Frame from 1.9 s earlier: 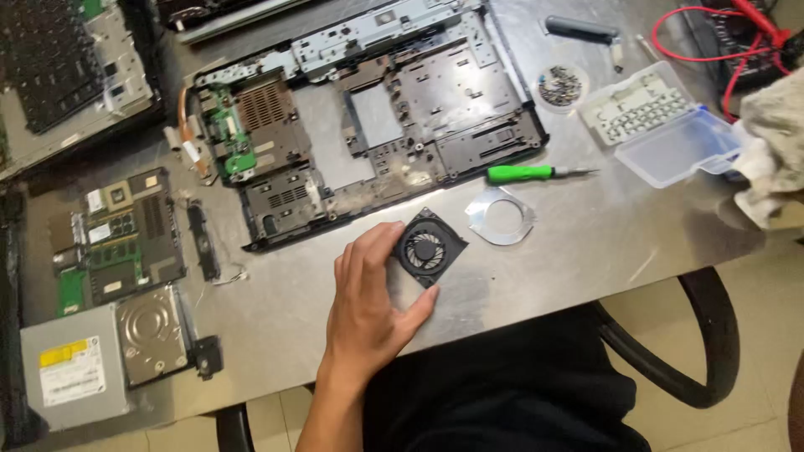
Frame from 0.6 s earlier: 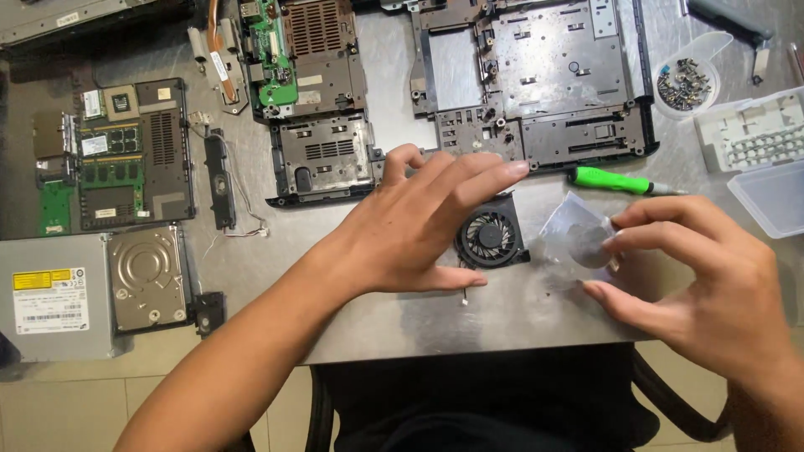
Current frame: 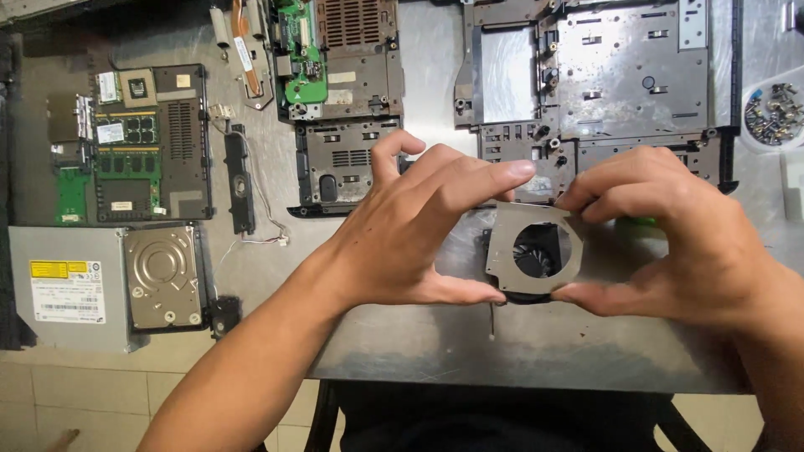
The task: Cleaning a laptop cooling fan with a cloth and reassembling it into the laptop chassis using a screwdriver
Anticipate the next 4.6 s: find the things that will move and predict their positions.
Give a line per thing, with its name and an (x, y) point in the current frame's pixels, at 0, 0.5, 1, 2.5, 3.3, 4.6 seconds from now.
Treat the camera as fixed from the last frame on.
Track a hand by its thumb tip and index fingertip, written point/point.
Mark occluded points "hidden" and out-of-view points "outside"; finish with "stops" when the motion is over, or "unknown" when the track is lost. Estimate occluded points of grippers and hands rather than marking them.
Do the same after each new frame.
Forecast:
metal fan cover plate with round hole: (535, 249) (522, 206) (524, 219) (552, 221) (565, 253) (540, 259)
left hand: (506, 301)/(514, 175) (511, 265)/(482, 151) (515, 281)/(482, 162) (508, 245)/(488, 145) (513, 292)/(529, 275) (525, 302)/(493, 278)
right hand: (557, 297)/(594, 216) (578, 244)/(620, 162) (574, 236)/(588, 174) (542, 276)/(607, 186) (617, 266)/(612, 251) outside

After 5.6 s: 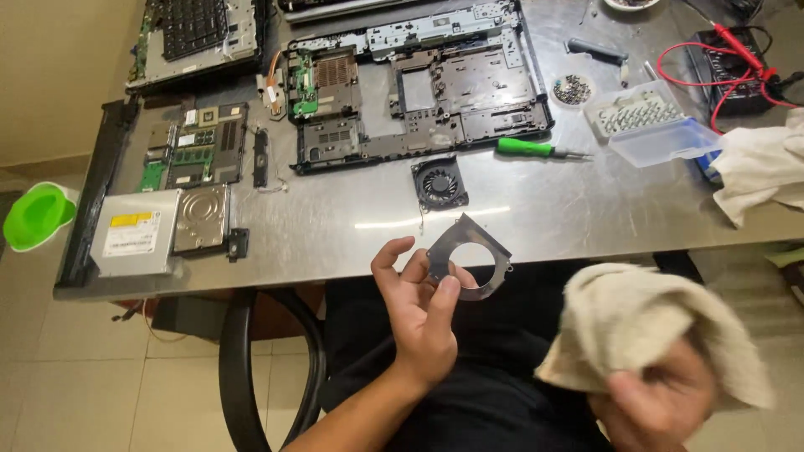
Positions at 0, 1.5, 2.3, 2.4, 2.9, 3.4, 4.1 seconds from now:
metal fan cover plate with round hole: (469, 259) (381, 325) (382, 311) (395, 312) (428, 312) stops
stained beige cloth: (647, 326) (462, 336) (442, 353) (455, 343) (469, 335) (468, 343) (492, 327)
left hand: (446, 281)/(415, 246) (358, 318)/(316, 292) (361, 325)/(332, 301) (374, 326)/(346, 299) (411, 324)/(380, 285) (419, 325)/(390, 285) (399, 311)/(382, 275)
right hand: (616, 372)/(656, 328) (454, 291)/(441, 297) (457, 346)/(465, 341) (464, 338)/(480, 331) (471, 305)/(479, 292) (468, 315)/(489, 288) (538, 262)/(520, 272)

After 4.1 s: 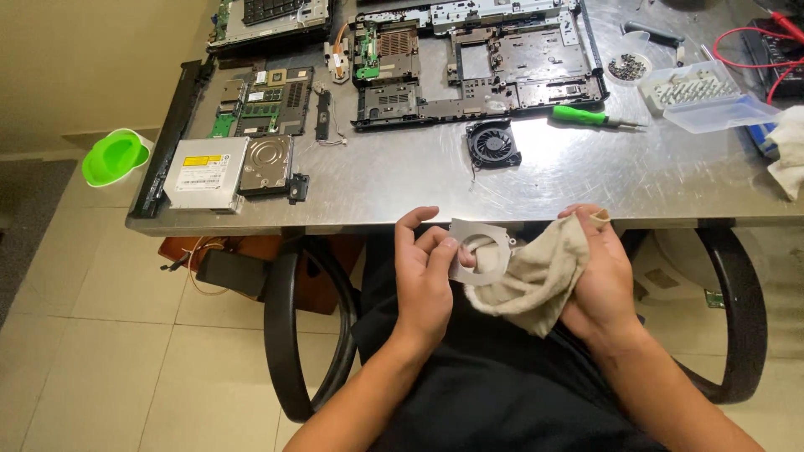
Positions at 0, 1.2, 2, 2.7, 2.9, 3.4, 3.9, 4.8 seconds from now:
metal fan cover plate with round hole: (479, 251) (494, 251) (498, 259) (475, 233) (489, 234) (508, 252) (494, 247) (494, 238)
stained beige cloth: (534, 274) (517, 285) (521, 281) (547, 266) (525, 275) (533, 276) (524, 276) (523, 273)
left hand: (450, 244)/(436, 211) (475, 253)/(453, 217) (497, 265)/(476, 312) (469, 242)/(483, 292) (489, 256)/(494, 299) (489, 260)/(480, 290) (489, 256)/(482, 281) (491, 257)/(493, 278)
right hand: (586, 212)/(567, 221) (511, 243)/(522, 253) (521, 237)/(525, 262) (603, 200)/(563, 222) (545, 232)/(516, 239) (534, 244)/(532, 259) (519, 237)/(518, 263) (504, 252)/(504, 264)

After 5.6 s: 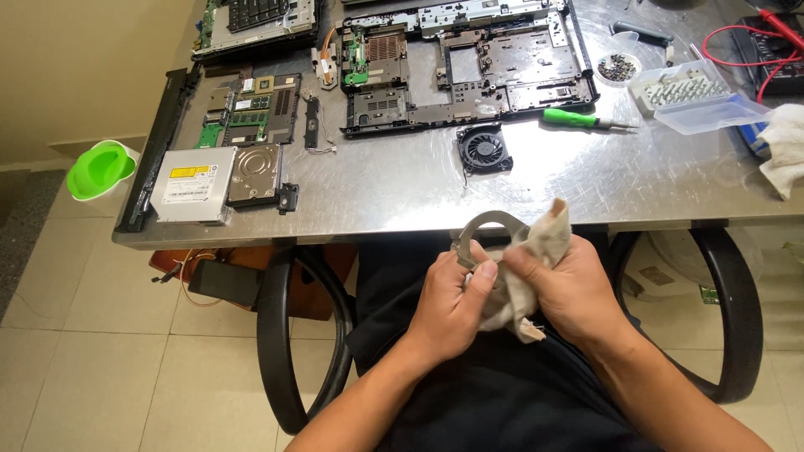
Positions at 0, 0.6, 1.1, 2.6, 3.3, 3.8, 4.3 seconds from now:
metal fan cover plate with round hole: (490, 240) (437, 216) (472, 222) (495, 227) (492, 229) (486, 214) (483, 194)
stained beige cloth: (524, 274) (515, 273) (510, 268) (522, 263) (525, 251) (521, 237) (530, 233)
left hand: (491, 266)/(489, 285) (440, 231)/(452, 254) (479, 239)/(485, 265) (493, 249)/(486, 271) (496, 256)/(502, 257) (494, 241)/(495, 245) (475, 211)/(476, 235)
right hand: (510, 247)/(511, 256) (580, 212)/(531, 217) (524, 225)/(498, 208) (509, 242)/(501, 230) (521, 227)/(506, 230) (518, 217)/(504, 217) (544, 204)/(528, 220)

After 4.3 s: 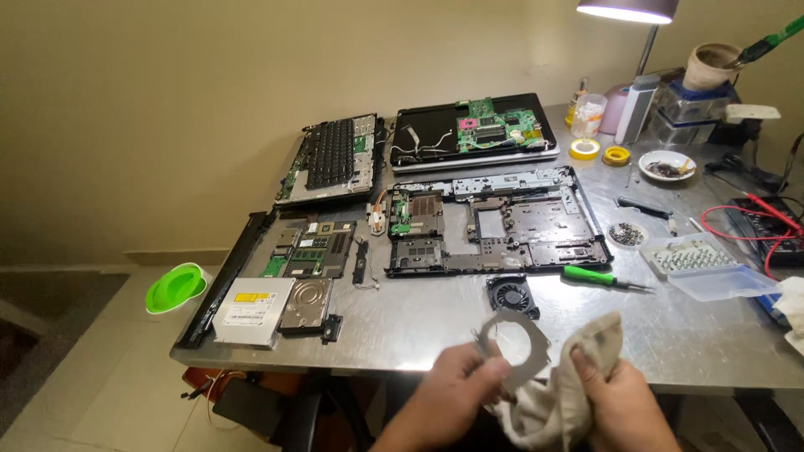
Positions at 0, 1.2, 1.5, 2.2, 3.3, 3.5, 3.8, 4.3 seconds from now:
metal fan cover plate with round hole: (514, 345) (533, 386) (543, 390) (513, 333) (492, 225) (495, 223) (504, 227) (508, 228)
stained beige cloth: (563, 383) (590, 432) (612, 428) (571, 395) (539, 250) (540, 257) (549, 285) (545, 264)
left hand: (507, 361)/(509, 385) (506, 342)/(503, 357) (505, 341)/(511, 364) (495, 333)/(494, 348) (478, 217)/(468, 234) (482, 216)/(471, 234) (497, 228)/(490, 241) (495, 220)/(486, 239)
right hand: (574, 354)/(560, 369) (591, 409)/(579, 387) (583, 403)/(585, 377) (580, 350)/(580, 356) (542, 220)/(537, 227) (534, 234)/(535, 236) (529, 264)/(532, 265) (547, 226)/(535, 244)

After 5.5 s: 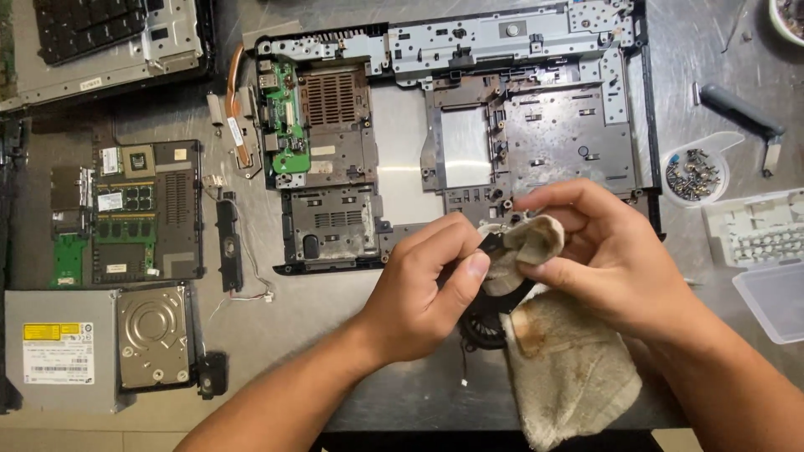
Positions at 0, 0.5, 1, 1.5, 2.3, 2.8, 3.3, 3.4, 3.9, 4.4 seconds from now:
metal fan cover plate with round hole: (499, 274) (505, 265) (508, 265) (511, 269) (504, 259) (515, 276) (514, 295) (522, 289) (496, 259) (499, 261)
stained beige cloth: (560, 342) (567, 323) (568, 322) (567, 323) (565, 289) (564, 297) (564, 334) (565, 334) (619, 338) (610, 352)
left hand: (481, 255)/(459, 277) (483, 251)/(462, 275) (486, 253)/(465, 275) (487, 261)/(467, 283) (474, 240)/(447, 270) (488, 254)/(458, 280) (505, 272)/(474, 285) (502, 278)/(476, 291) (460, 252)/(441, 280) (476, 255)/(461, 282)
right hand: (525, 262)/(527, 212) (538, 245)/(528, 271) (538, 246)/(532, 273) (545, 256)/(531, 265) (575, 221)/(554, 237) (574, 217)/(554, 239) (528, 264)/(530, 271) (542, 253)/(557, 273) (719, 326)/(723, 308) (657, 380)/(626, 365)

